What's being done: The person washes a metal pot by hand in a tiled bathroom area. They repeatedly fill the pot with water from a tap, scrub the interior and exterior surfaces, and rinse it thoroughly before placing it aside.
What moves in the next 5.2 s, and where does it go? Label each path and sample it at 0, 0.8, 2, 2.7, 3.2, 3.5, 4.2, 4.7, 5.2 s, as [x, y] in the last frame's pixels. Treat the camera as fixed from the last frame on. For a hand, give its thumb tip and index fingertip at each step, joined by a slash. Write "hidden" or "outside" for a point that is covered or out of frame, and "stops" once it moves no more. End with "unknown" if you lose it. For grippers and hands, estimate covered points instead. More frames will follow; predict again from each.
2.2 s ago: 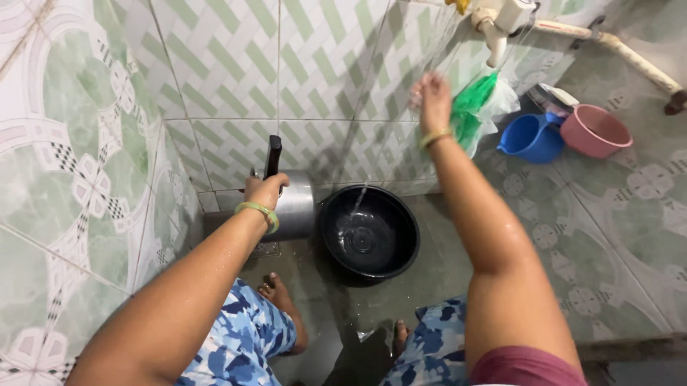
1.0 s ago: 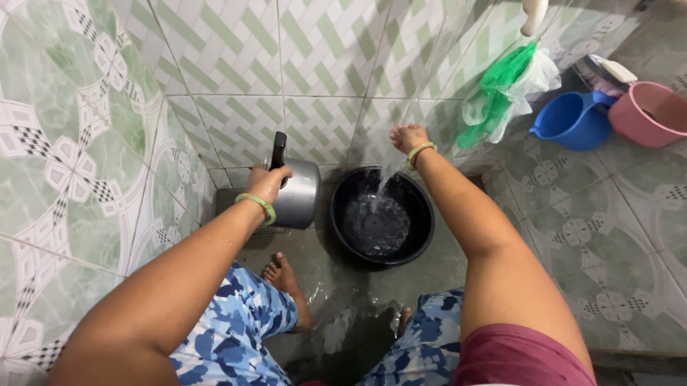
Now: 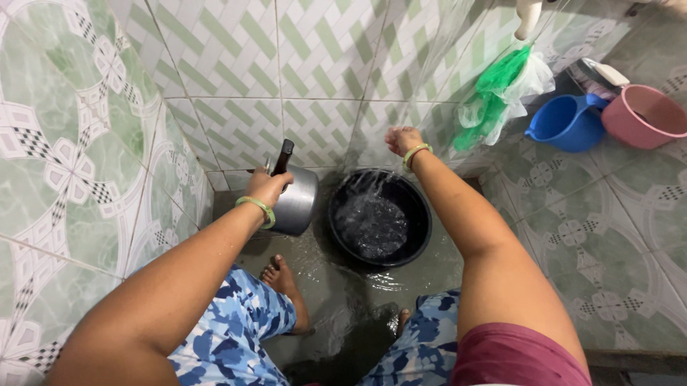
metal pressure cooker pot with black handle: [291, 200] [292, 210] [287, 180] [305, 197] [291, 195] [320, 201] [318, 198] [311, 205] [311, 182]
left hand: [291, 178]/[278, 177] [294, 179]/[286, 187] [265, 151]/[271, 169] [298, 168]/[293, 175] [287, 158]/[282, 173] [312, 182]/[304, 173] [309, 187]/[301, 174] [307, 184]/[297, 178] [276, 155]/[281, 158]
right hand: [393, 127]/[390, 128] [312, 176]/[310, 173] [287, 230]/[276, 179] [309, 210]/[310, 149] [293, 222]/[300, 154] [329, 174]/[327, 185] [327, 147]/[322, 163] [308, 162]/[311, 155] [347, 121]/[331, 132]

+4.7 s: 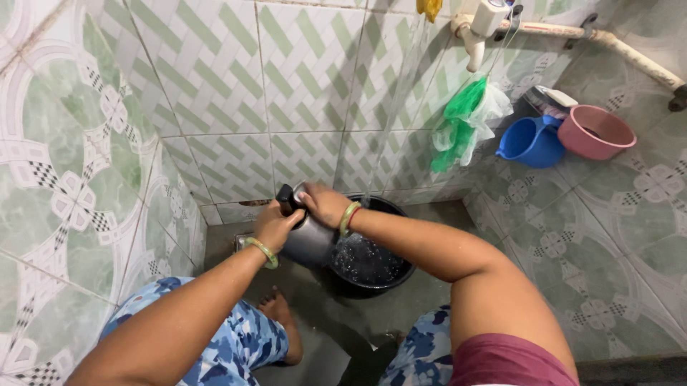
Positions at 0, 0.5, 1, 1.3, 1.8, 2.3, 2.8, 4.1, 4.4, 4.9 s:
metal pressure cooker pot with black handle: [308, 233] [307, 211] [293, 197] [312, 214] [298, 204] [290, 196] [304, 202] [293, 201] [302, 211] [305, 226]
left hand: [303, 213]/[293, 208] [273, 189]/[277, 191] [255, 182]/[264, 187] [273, 191]/[276, 197] [258, 186]/[266, 192] [243, 180]/[249, 184] [266, 181]/[270, 184] [236, 175]/[245, 176] [254, 187]/[267, 191] [285, 195]/[284, 204]
right hand: [303, 193]/[305, 186] [336, 153]/[323, 164] [319, 179]/[322, 157] [348, 149]/[354, 148] [321, 169]/[327, 155] [326, 178]/[331, 156] [335, 161]/[329, 161] [325, 217]/[321, 162] [329, 172]/[322, 180] [339, 159]/[334, 162]

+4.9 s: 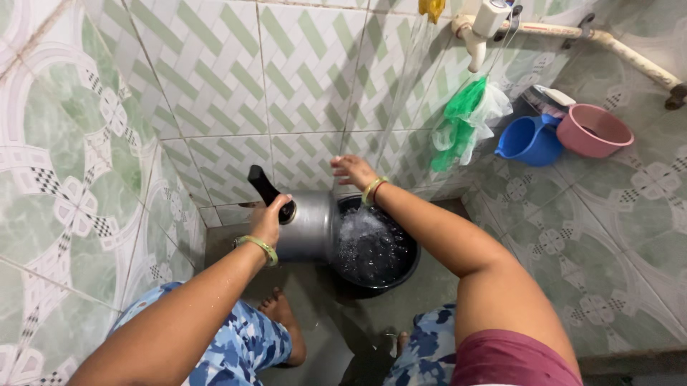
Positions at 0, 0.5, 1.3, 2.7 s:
metal pressure cooker pot with black handle: [306, 226] [296, 235] [298, 234] [360, 223]
left hand: [286, 196]/[285, 205] [298, 208]/[286, 218] [311, 230]/[298, 213] [304, 243]/[301, 229]
right hand: [339, 160]/[334, 162] [368, 153]/[362, 154] [303, 191]/[311, 226] [371, 239]/[375, 244]

